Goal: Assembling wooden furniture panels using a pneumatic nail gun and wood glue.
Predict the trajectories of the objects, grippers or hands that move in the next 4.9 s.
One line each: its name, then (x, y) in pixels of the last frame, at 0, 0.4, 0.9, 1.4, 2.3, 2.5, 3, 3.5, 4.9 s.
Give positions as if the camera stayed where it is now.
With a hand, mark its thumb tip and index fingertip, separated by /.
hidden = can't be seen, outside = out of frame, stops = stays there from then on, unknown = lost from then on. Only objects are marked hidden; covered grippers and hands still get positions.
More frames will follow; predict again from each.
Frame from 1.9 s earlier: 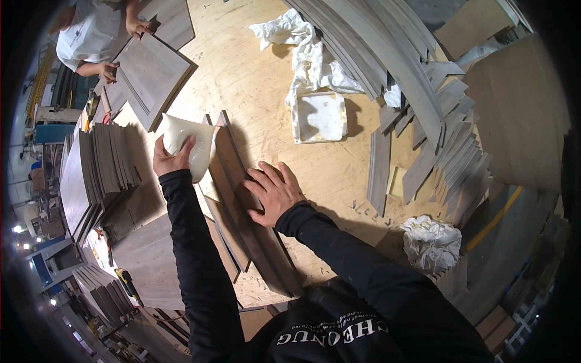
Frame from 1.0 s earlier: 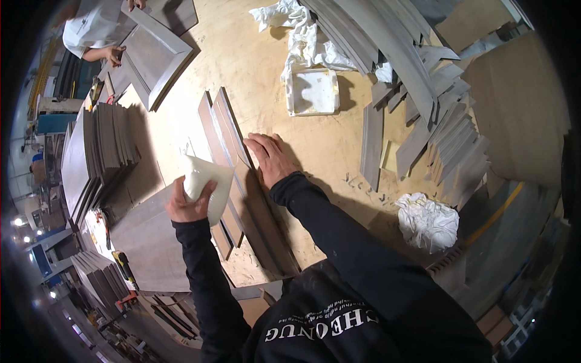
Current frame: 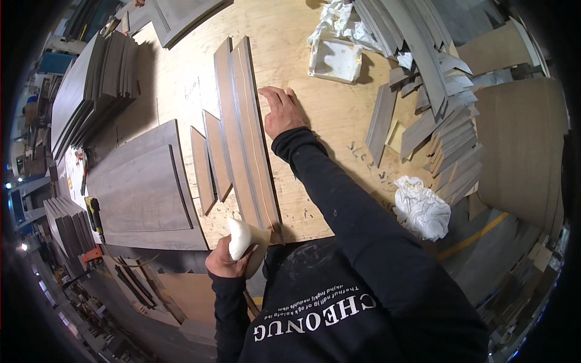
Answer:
white plastic glue pouch: (247, 242) (216, 204) (190, 67) (191, 56) (210, 197) (224, 236) (207, 193) (194, 83) (180, 141)
left hand: (254, 247)/(234, 237) (219, 204)/(200, 200) (193, 60)/(176, 57) (197, 47)/(178, 49) (216, 196)/(195, 193) (230, 239)/(210, 235) (213, 196)/(192, 192) (200, 77)/(176, 82) (182, 134)/(165, 136)

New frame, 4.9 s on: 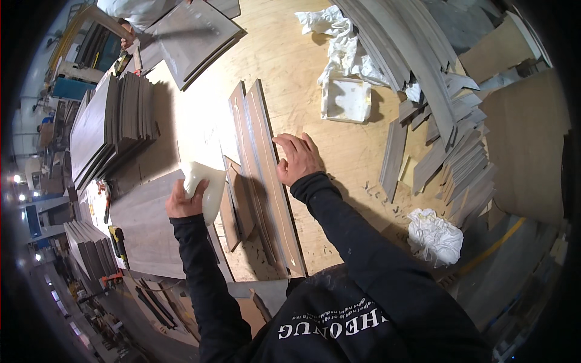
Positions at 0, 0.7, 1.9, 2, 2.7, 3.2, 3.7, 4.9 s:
white plastic glue pouch: (203, 187) (225, 250) (194, 200) (194, 201) (203, 253) (211, 262) (289, 223) (285, 116)
left hand: (205, 181)/(189, 182) (231, 243)/(216, 246) (193, 192)/(180, 194) (193, 193)/(180, 195) (205, 244)/(193, 246) (214, 252)/(202, 252) (248, 178)/(267, 164) (308, 133)/(308, 130)
right hand: (288, 161)/(280, 138) (288, 159)/(280, 138) (288, 159)/(282, 138) (288, 159)/(281, 138) (288, 158)/(282, 137) (291, 155)/(287, 133) (286, 204)/(281, 170) (315, 131)/(328, 104)

